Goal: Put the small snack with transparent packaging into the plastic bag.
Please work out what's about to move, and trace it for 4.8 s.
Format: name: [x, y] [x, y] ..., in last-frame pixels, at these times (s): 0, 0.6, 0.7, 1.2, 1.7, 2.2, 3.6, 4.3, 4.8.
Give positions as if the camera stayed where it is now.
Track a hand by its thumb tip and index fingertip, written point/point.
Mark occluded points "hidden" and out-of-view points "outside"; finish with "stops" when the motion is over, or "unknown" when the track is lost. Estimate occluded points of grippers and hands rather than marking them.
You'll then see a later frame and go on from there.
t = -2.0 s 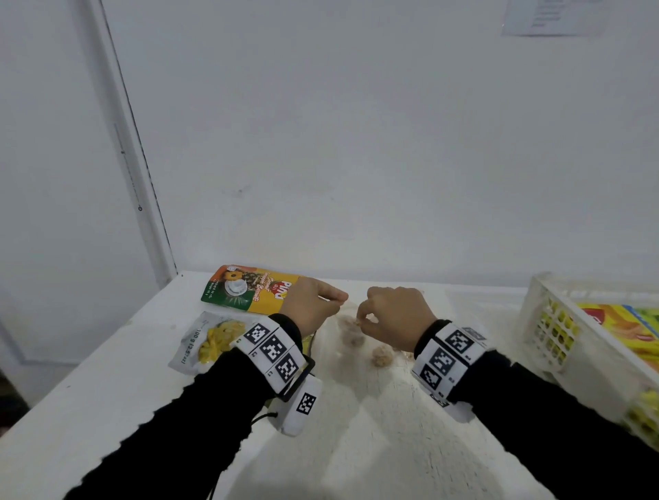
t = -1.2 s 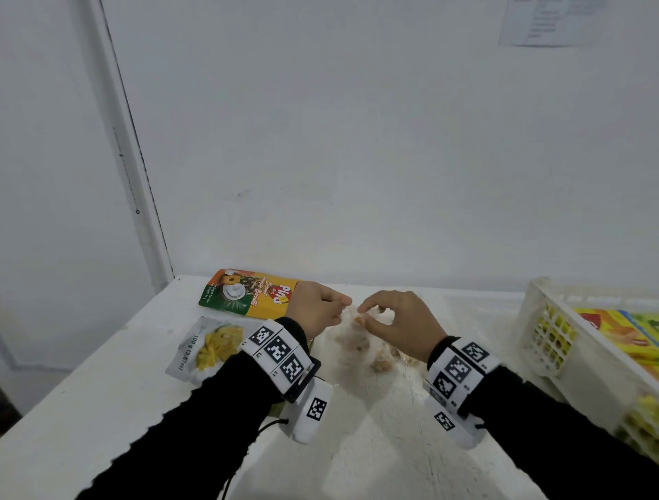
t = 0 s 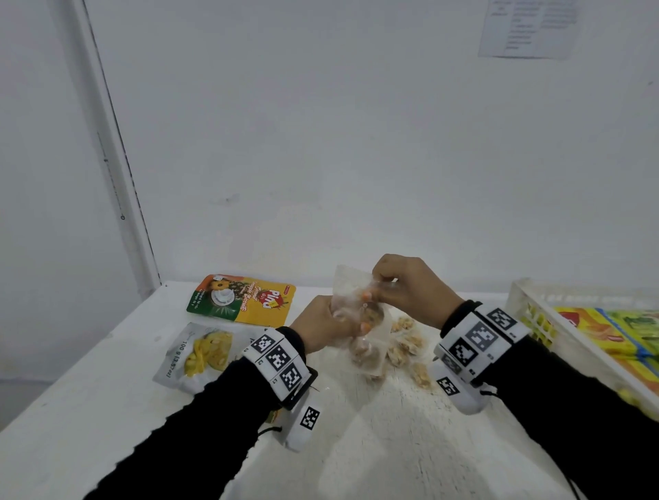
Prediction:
clear plastic bag: [360, 318] [359, 316] [359, 314] [357, 313] [369, 320] [351, 340] [361, 367] [506, 435] [515, 438]
small clear-wrapped snack: [371, 314] [370, 327] [367, 326] [362, 330] [379, 331] [359, 353] [370, 386] [524, 432] hidden
left hand: [370, 329]/[369, 318] [374, 320]/[374, 310] [373, 323]/[372, 310] [378, 318]/[362, 310] [350, 285]/[348, 287] [341, 291]/[338, 298] [359, 334]/[361, 333] [479, 368]/[489, 379] [507, 451]/[502, 401]
right hand: [360, 294]/[383, 296] [356, 297]/[360, 282] [358, 298]/[376, 283] [359, 300]/[358, 294] [362, 297]/[366, 267] [349, 295]/[351, 301] [388, 333]/[392, 344] [542, 362]/[540, 357] [542, 461]/[522, 413]

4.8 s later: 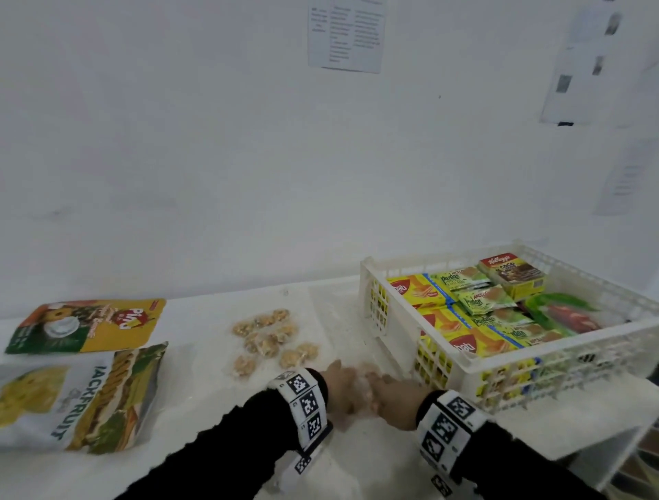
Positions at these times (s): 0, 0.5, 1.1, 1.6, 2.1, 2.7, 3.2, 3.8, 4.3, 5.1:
clear plastic bag: [364, 393] [356, 395] [318, 386] stops
clear plastic bag: hidden hidden hidden [130, 385] [116, 401] [177, 336] [170, 344] [191, 346] [204, 328] [191, 319]
jackfruit chips pouch: [67, 400] [67, 400] [77, 393] outside outside [45, 401] outside stops
left hand: [352, 406]/[352, 365] [345, 389]/[331, 355] [135, 444]/[110, 408] [77, 363]/[31, 403] [83, 368]/[47, 397] [101, 439]/[127, 407] [165, 365]/[152, 358] [173, 324]/[185, 320] [175, 306]/[185, 301] [176, 303]/[179, 295]
right hand: [380, 405]/[369, 370] [360, 399]/[356, 364] [179, 392]/[157, 378] [150, 405]/[148, 396] [125, 355]/[121, 366] [169, 317]/[174, 322] [172, 340]/[175, 307] [224, 328]/[198, 332] [236, 294]/[227, 297] [197, 301]/[211, 287]

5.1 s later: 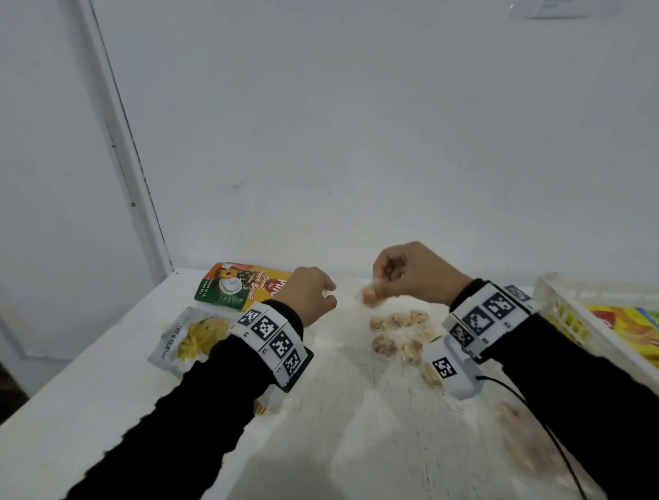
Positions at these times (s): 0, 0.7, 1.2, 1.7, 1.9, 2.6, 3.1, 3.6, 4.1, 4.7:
clear plastic bag: [347, 309] [357, 310] [351, 310] [349, 310] [347, 309] [351, 319] [357, 324] [358, 328] [363, 321] [365, 323]
small bunch of clear-wrapped snacks: [387, 344] [387, 344] [386, 331] [383, 338] [383, 336] [349, 267] [363, 266] [344, 299] [359, 339] [361, 340]
small clear-wrapped snack: hidden hidden hidden hidden hidden [411, 355] [411, 355] [411, 355] [411, 355] [409, 320]
left hand: [334, 290]/[335, 280] [345, 285]/[348, 276] [339, 284]/[342, 277] [334, 283]/[339, 277] [330, 283]/[335, 277] [340, 289]/[341, 280] [343, 296]/[349, 285] [351, 301]/[353, 283] [352, 297]/[354, 285] [353, 293]/[358, 284]
right hand: [362, 296]/[377, 283] [404, 313]/[400, 304] [388, 333]/[386, 316] [389, 344]/[389, 333] [388, 342]/[387, 328] [362, 276]/[374, 269] [378, 262]/[362, 249] [356, 296]/[351, 269] [403, 360]/[402, 338] [423, 352]/[416, 341]

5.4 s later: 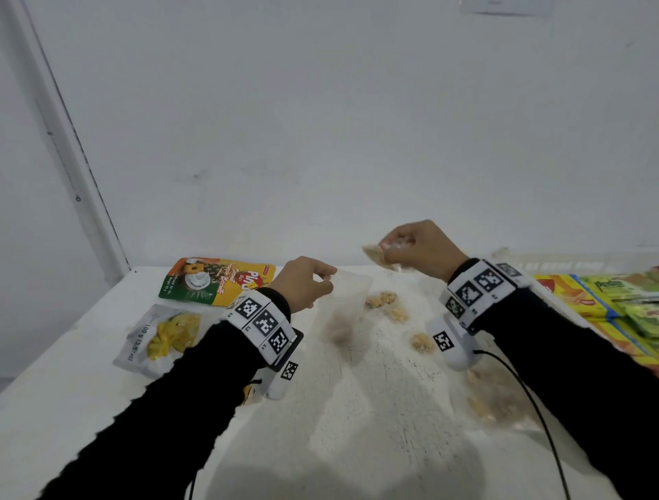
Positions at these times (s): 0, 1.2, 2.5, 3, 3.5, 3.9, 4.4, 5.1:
clear plastic bag: [343, 312] [341, 309] [331, 290] [321, 315] [295, 330] [294, 351] [329, 357] [442, 432]
small bunch of clear-wrapped snacks: [339, 327] [340, 325] [328, 316] [318, 333] [289, 350] [286, 373] [321, 380] [440, 450]
small clear-wrapped snack: [379, 255] [345, 304] [332, 290] [320, 311] [295, 329] [292, 349] [324, 359] hidden
left hand: [330, 282]/[336, 270] [335, 272]/[334, 263] [323, 266]/[330, 270] [309, 271]/[309, 275] [294, 284]/[290, 293] [297, 297]/[294, 306] [333, 320]/[340, 320] [430, 373]/[389, 350]
right hand: [380, 254]/[377, 249] [343, 299]/[338, 271] [335, 263]/[338, 248] [321, 277]/[322, 274] [301, 288]/[301, 294] [305, 312]/[313, 309] [350, 323]/[355, 324] [474, 354]/[478, 325]

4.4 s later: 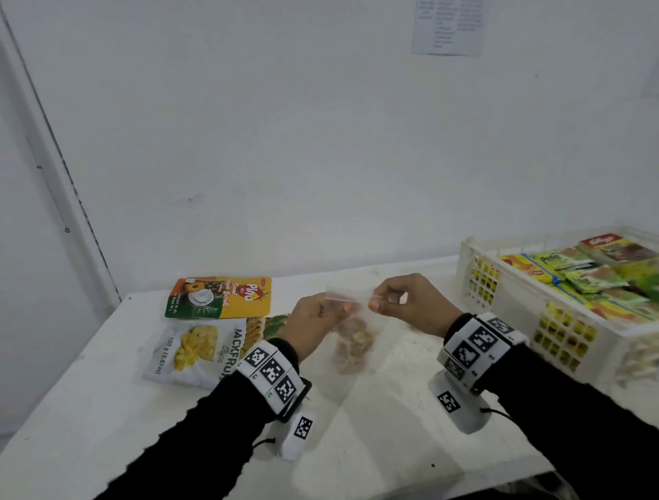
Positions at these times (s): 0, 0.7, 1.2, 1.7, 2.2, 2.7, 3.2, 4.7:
clear plastic bag: [474, 362] [474, 362] [482, 361] [480, 370] [483, 377] [481, 377] hidden hidden
clear plastic bag: [354, 334] [448, 389] [446, 391] [455, 388] [452, 388] [449, 387] [436, 369] [436, 369]
small bunch of clear-wrapped snacks: [351, 354] [448, 404] [449, 402] hidden hidden hidden hidden hidden
left hand: [354, 303]/[359, 303] [432, 341]/[393, 331] [456, 378]/[430, 343] [464, 381]/[447, 351] [467, 374]/[445, 341] [460, 372]/[444, 340] [390, 302]/[377, 292] [329, 298]/[326, 300]
right hand: [367, 304]/[371, 305] [464, 321]/[462, 299] [490, 363]/[476, 346] [474, 363]/[463, 333] [477, 368]/[465, 333] [483, 365]/[464, 334] [414, 320]/[390, 292] [327, 305]/[330, 285]

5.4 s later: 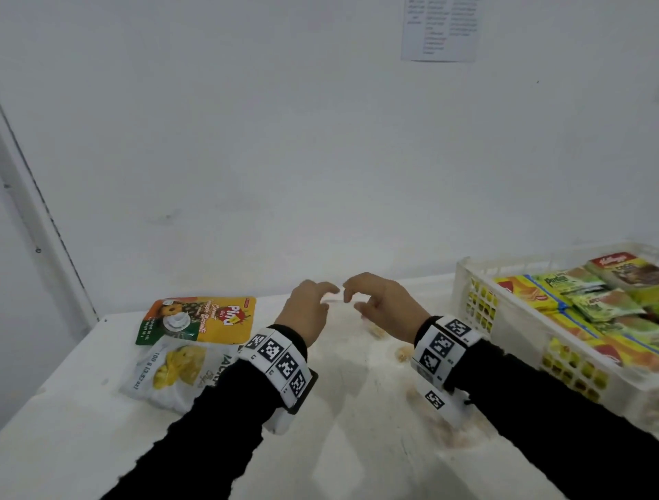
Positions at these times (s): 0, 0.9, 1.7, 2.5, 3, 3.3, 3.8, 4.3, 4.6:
clear plastic bag: [343, 320] [356, 312] [345, 309] [333, 307] [332, 310] [331, 319] [325, 336] [325, 335] [321, 327]
small clear-wrapped snack: [404, 354] [403, 355] [338, 330] [330, 330] [330, 331] [324, 341] [328, 360] [330, 353] [326, 348]
small bunch of clear-wrapped snacks: [374, 325] [374, 325] [374, 325] [365, 315] [356, 247] [341, 270] [344, 291] [325, 293] [328, 335]
left hand: [326, 300]/[337, 289] [336, 298]/[337, 287] [324, 290]/[327, 283] [314, 280]/[319, 281] [314, 287]/[317, 283] [313, 295]/[318, 291] [306, 311]/[314, 304] [305, 310]/[315, 304] [300, 303]/[308, 298]
right hand: [360, 304]/[346, 305] [404, 353]/[413, 339] [352, 271]/[352, 265] [366, 310]/[359, 299] [344, 258]/[349, 248] [333, 284]/[333, 270] [324, 304]/[314, 288] [318, 297]/[307, 282] [346, 289]/[334, 283]

